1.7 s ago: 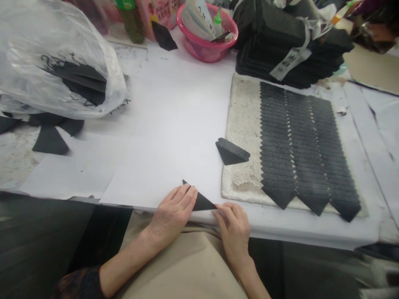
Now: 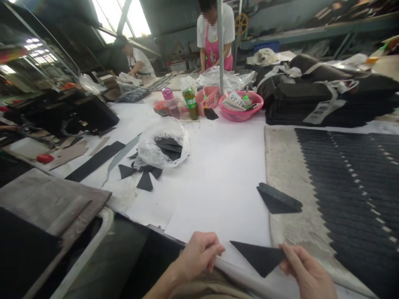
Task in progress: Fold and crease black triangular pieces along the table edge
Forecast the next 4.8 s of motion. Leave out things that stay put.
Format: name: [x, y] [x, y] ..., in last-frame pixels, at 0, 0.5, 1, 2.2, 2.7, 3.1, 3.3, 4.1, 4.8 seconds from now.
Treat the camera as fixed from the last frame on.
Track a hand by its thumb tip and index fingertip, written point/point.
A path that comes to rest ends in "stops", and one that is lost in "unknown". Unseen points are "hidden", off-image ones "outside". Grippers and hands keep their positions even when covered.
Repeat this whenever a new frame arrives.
black triangular piece: [261, 257] [239, 258] [175, 149] hidden hidden hidden hidden hidden hidden
black triangular piece: [277, 203] [277, 203] [277, 203] [268, 231] [260, 250] [251, 244] [251, 250] [255, 268] [247, 261]
black triangular piece: [281, 197] [281, 197] [281, 197] [276, 220] [270, 243] [293, 239] [287, 224] [286, 219] [291, 221]
left hand: [222, 246]/[217, 258] [223, 242]/[220, 251] [163, 155]/[167, 160] [248, 244]/[246, 228] [255, 247]/[246, 248] [246, 246]/[237, 250] [244, 249]/[236, 250] [248, 269]/[237, 262] [235, 248]/[236, 253]
right hand: [285, 247]/[283, 260] [263, 240]/[255, 246] [273, 246]/[269, 249] [277, 229]/[281, 231] [278, 248]/[276, 256] [301, 235]/[302, 242] [304, 225]/[300, 220] [295, 225]/[289, 218] [251, 249]/[252, 251]

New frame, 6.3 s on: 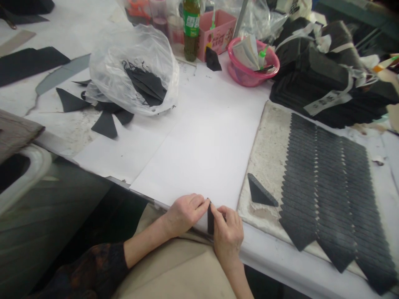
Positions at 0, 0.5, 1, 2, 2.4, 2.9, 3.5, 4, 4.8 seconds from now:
black triangular piece: [211, 217] [211, 217] [207, 212] [208, 215] [210, 215] [211, 216] [212, 218] [213, 216] [212, 208]
right hand: [217, 215]/[211, 205] [217, 213]/[211, 205] [214, 206]/[209, 200] [215, 209]/[210, 203] [220, 217]/[215, 213] [224, 223]/[217, 214] [222, 223]/[217, 214] [225, 224]/[220, 218] [227, 225]/[221, 216]

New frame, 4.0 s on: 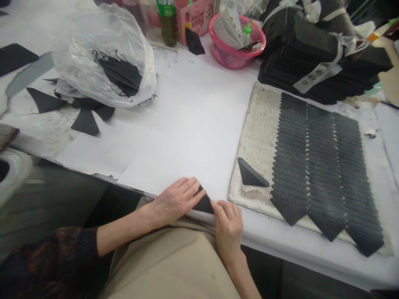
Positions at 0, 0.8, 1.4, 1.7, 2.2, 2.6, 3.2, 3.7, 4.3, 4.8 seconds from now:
black triangular piece: [203, 201] [202, 194] stops
left hand: [194, 197]/[205, 191] [196, 196]/[206, 189] [199, 199]/[208, 191] [200, 201]/[210, 194] [204, 203]/[210, 198] [204, 204]/[213, 198] [207, 205]/[214, 201] [208, 207]/[217, 202] stops
right hand: [215, 207]/[210, 203] [218, 208]/[212, 200] [220, 210]/[214, 204] [220, 211]/[216, 206] [221, 211]/[215, 206] [222, 212]/[219, 209] stops

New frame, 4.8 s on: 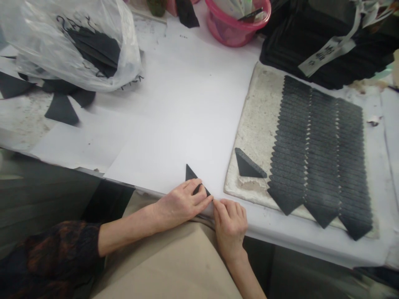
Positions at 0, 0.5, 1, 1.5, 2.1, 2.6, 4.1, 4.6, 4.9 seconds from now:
black triangular piece: [196, 184] [196, 184] [196, 184] [197, 185] [197, 186] [195, 184] [190, 194] [193, 194] [194, 195]
left hand: [202, 202]/[212, 196] [201, 202]/[212, 197] [201, 203]/[211, 197] [201, 203]/[208, 199] [198, 200]/[203, 196] [196, 199]/[200, 198] [187, 188]/[182, 192] [190, 189]/[183, 194] [192, 189]/[188, 193]
right hand: [217, 206]/[214, 203] [218, 205]/[216, 203] [220, 208]/[213, 202] [224, 212]/[216, 205] [217, 206]/[215, 203] [210, 193]/[211, 201] [214, 193]/[212, 193] [214, 186]/[210, 195] [215, 186]/[212, 195]

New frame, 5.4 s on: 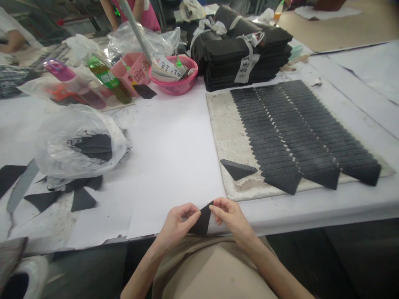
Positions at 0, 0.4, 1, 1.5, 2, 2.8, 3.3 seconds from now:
black triangular piece: [201, 219] [203, 220] [206, 219] [206, 222] [205, 221] [205, 205] [202, 209]
left hand: [200, 212]/[198, 220] [202, 213]/[199, 220] [209, 205]/[210, 207] [208, 206]/[209, 212] [208, 204]/[207, 210] [209, 212]/[211, 214] [205, 209]/[203, 201]

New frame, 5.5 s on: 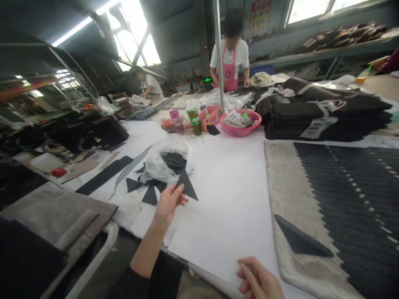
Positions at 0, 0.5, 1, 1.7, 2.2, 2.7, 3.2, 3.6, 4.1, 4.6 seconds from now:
black triangular piece: [186, 185] [180, 165] stops
black triangular piece: [300, 239] [294, 235] [292, 237] [255, 281] [251, 279] stops
left hand: [186, 183]/[182, 190] [207, 219]/[205, 213] [228, 245]/[229, 243] [232, 259]/[235, 259] [236, 262]/[237, 266] [234, 261]/[240, 257] stops
right hand: [243, 264]/[237, 266] [294, 246]/[291, 243] [296, 237]/[303, 235] [256, 275]/[254, 270] [254, 273]/[249, 260] [257, 277]/[246, 262] stops

